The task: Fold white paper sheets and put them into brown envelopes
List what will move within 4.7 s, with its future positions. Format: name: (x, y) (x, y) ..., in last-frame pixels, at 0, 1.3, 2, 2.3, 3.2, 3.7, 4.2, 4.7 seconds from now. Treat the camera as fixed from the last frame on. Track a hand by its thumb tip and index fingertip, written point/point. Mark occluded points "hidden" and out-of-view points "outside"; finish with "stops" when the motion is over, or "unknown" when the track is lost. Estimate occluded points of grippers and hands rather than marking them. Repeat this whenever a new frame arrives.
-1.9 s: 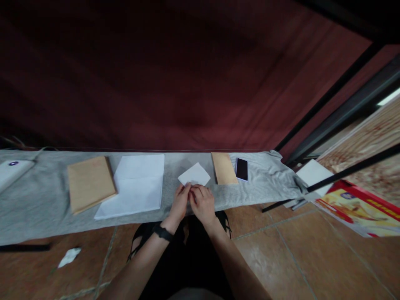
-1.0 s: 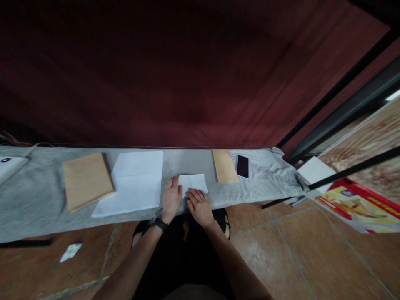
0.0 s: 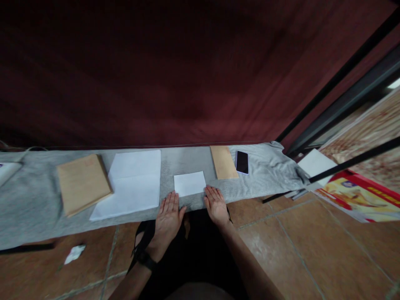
left hand: (184, 208)/(178, 195) (183, 196)/(178, 184) (186, 189)/(184, 177) (184, 188)/(179, 177) (178, 194)/(174, 182) (177, 195)/(174, 183) (178, 194)/(175, 183) (191, 202)/(192, 189)
right hand: (206, 199)/(204, 189) (202, 190)/(203, 180) (191, 184)/(191, 175) (194, 184)/(196, 174) (206, 185)/(206, 175) (190, 193)/(188, 184) (198, 191)/(198, 181) (199, 192)/(198, 181)

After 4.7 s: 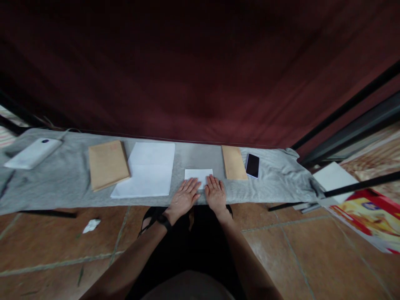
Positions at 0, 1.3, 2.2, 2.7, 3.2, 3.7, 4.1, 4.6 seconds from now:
left hand: (199, 196)/(201, 184) (197, 197)/(193, 182) (196, 193)/(193, 179) (197, 189)/(197, 178) (191, 188)/(189, 177) (199, 185)/(199, 175) (195, 184)/(194, 173) (191, 183)/(188, 173)
right hand: (207, 187)/(207, 177) (208, 194)/(209, 183) (207, 190)/(208, 180) (201, 186)/(201, 178) (208, 185)/(209, 177) (201, 180)/(201, 174) (203, 180)/(204, 173) (208, 179)/(209, 172)

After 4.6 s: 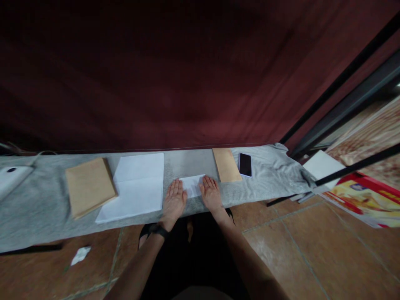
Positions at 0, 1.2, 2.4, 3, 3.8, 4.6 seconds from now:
left hand: (184, 193)/(180, 182) (190, 192)/(185, 181) (187, 205)/(183, 192) (184, 218)/(182, 200) (182, 205)/(182, 196) (181, 194)/(181, 190)

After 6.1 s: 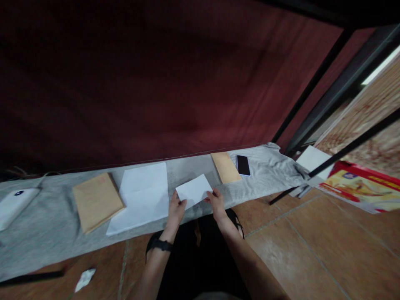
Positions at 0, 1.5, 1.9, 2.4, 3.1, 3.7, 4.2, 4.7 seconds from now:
left hand: (186, 201)/(181, 189) (200, 215)/(196, 199) (200, 215)/(196, 199) (200, 214)/(196, 199) (198, 204)/(196, 194) (191, 203)/(185, 191) (189, 202)/(185, 189) (194, 198)/(193, 187)
right hand: (208, 191)/(206, 190) (206, 204)/(205, 194) unknown

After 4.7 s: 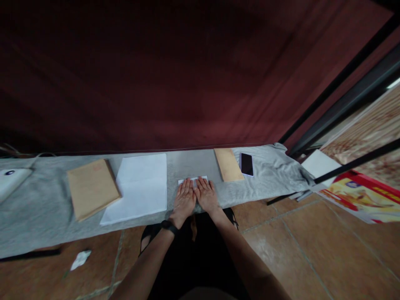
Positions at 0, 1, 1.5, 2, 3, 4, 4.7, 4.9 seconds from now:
left hand: (193, 194)/(193, 183) (189, 193)/(184, 182) (189, 193)/(184, 181) (189, 193)/(184, 182) (192, 186)/(194, 185) (198, 207)/(193, 192) (197, 209)/(190, 193) (198, 211)/(196, 196)
right hand: (196, 189)/(195, 181) (201, 187)/(205, 178) (204, 187)/(208, 178) (209, 185)/(209, 182) (199, 195)/(195, 189) (200, 198)/(199, 187) (209, 200)/(211, 188) (209, 200)/(211, 188)

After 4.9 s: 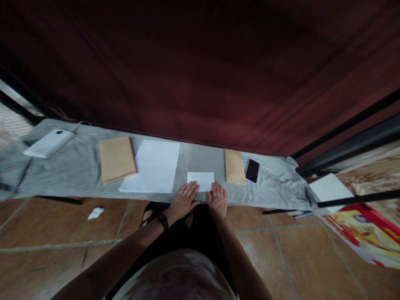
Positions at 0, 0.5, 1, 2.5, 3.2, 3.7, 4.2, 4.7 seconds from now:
folded white paper: (201, 181) (201, 180) (199, 179) (196, 182) (209, 178) stops
brown envelope: (118, 159) (118, 159) (118, 159) (112, 166) (173, 178) (180, 180) (184, 186) (193, 185)
left hand: (198, 201)/(200, 188) (197, 191)/(199, 182) (193, 185)/(192, 174) (112, 180)/(101, 184) (177, 195)/(173, 196) (183, 204)/(182, 194) (184, 202)/(194, 179) (183, 198)/(193, 179)
right hand: (210, 194)/(214, 184) (202, 189)/(202, 180) (204, 183)/(206, 175) (203, 184)/(207, 175) (187, 191)/(186, 189) (196, 190)/(194, 186) (201, 196)/(197, 190) (209, 195)/(207, 190)

